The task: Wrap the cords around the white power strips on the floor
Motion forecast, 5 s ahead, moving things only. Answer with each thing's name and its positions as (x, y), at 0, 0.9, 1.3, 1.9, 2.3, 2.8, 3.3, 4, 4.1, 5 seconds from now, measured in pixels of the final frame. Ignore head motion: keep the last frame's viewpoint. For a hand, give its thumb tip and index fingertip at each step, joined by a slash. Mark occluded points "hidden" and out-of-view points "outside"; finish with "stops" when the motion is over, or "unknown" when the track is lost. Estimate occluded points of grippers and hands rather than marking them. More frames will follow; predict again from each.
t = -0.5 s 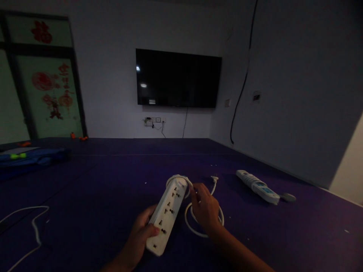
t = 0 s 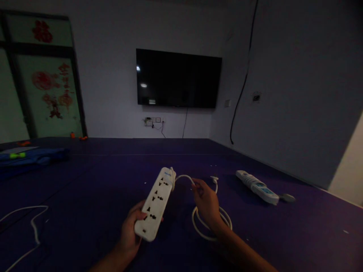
white power strip with cord: (157, 202) (159, 206) (164, 209) (163, 213) (159, 220) (161, 223) (161, 228) (161, 233) (161, 233) (149, 208)
left hand: (147, 214)/(154, 204) (148, 216)/(152, 203) (152, 221)/(158, 205) (153, 202)/(171, 212) (156, 202)/(173, 216) (160, 206)/(173, 231) (159, 215)/(171, 242) (159, 223)/(170, 249) (159, 222)/(170, 249) (151, 198)/(159, 208)
right hand: (194, 185)/(192, 180) (191, 193)/(183, 182) (183, 200)/(177, 191) (182, 200)/(176, 196) (181, 204)/(176, 203) (200, 183)/(193, 184) (200, 178)/(194, 183) (197, 180)/(192, 185) (197, 180)/(192, 186) (190, 184)/(186, 191)

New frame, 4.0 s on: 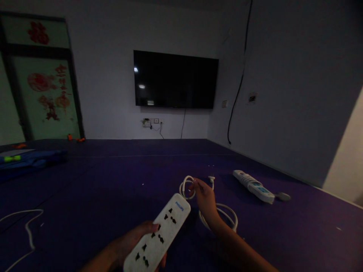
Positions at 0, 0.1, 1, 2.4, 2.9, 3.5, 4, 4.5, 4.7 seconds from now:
white power strip with cord: (159, 234) (159, 234) (147, 210) (135, 203) (137, 209) stops
left hand: (157, 224)/(168, 250) (157, 223)/(168, 250) (149, 199)/(157, 209) (138, 196)/(141, 201) (140, 200)/(139, 203) (140, 201)/(140, 202) (140, 200)/(140, 203) (138, 202)/(136, 198) (142, 202)/(137, 197)
right hand: (195, 181)/(190, 186) (195, 181)/(190, 186) (188, 185)/(184, 191) (185, 188)/(184, 198) (186, 188)/(185, 199) (184, 189)/(184, 200) (180, 196)/(181, 207) (179, 200)/(180, 210) (179, 199)/(179, 210)

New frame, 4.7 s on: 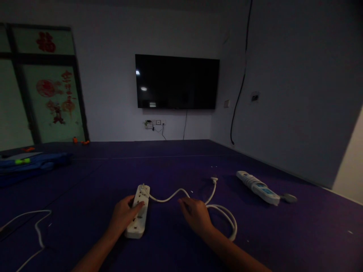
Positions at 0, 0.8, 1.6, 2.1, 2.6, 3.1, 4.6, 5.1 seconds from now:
white power strip with cord: (138, 210) (139, 209) (141, 208) (143, 206) (142, 203) (139, 209) (134, 212) (134, 212)
left hand: (144, 203)/(140, 198) (142, 213)/(137, 198) (144, 207)/(139, 190) (168, 166)/(168, 147) (167, 161)/(169, 160) (154, 146)/(151, 155) (93, 152)/(94, 156) (104, 149)/(105, 152)
right hand: (181, 200)/(181, 211) (180, 201)/(182, 212) (180, 190)/(181, 204) (179, 132)/(167, 157) (174, 132)/(157, 152) (170, 176)/(165, 165) unknown

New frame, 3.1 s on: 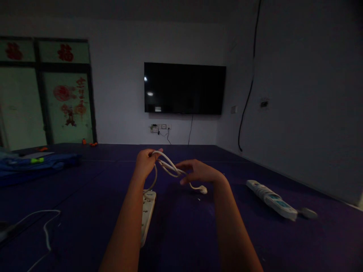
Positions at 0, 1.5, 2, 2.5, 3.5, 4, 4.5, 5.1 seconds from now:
left hand: (162, 151)/(159, 160) (104, 154)/(105, 158) (115, 152)/(116, 155) (125, 146)/(125, 153) (131, 146)/(131, 151) (161, 157)/(156, 147) (168, 151)/(168, 158) (182, 176)/(178, 153)

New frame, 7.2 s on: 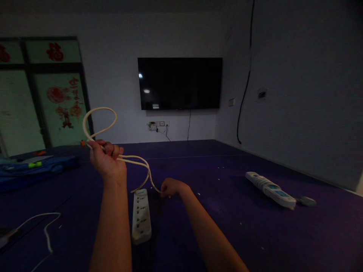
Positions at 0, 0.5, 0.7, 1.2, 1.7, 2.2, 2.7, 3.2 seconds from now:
white power strip with cord: (141, 215) (142, 216) (142, 216) (143, 215) (145, 214) (145, 215) (143, 215) (154, 215)
left hand: (88, 140)/(104, 146) (99, 136)/(109, 143) (106, 135)/(114, 142) (113, 132)/(122, 137) (136, 131)/(135, 138) (158, 136)/(152, 137) (118, 127)/(128, 134) (127, 130)/(134, 138)
right hand: (163, 197)/(162, 197) (145, 185)/(139, 185) (144, 188)/(137, 185) (152, 183)/(148, 174) (146, 162)/(144, 168) (152, 157)/(153, 162) (167, 152)/(172, 161) (186, 140)/(195, 154)

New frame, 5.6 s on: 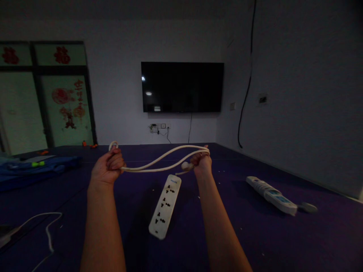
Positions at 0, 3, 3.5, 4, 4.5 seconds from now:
white power strip with cord: (166, 206) (185, 236) (179, 230) stops
left hand: (115, 152)/(110, 153) (173, 159)/(177, 155) (161, 152)/(162, 151) unknown

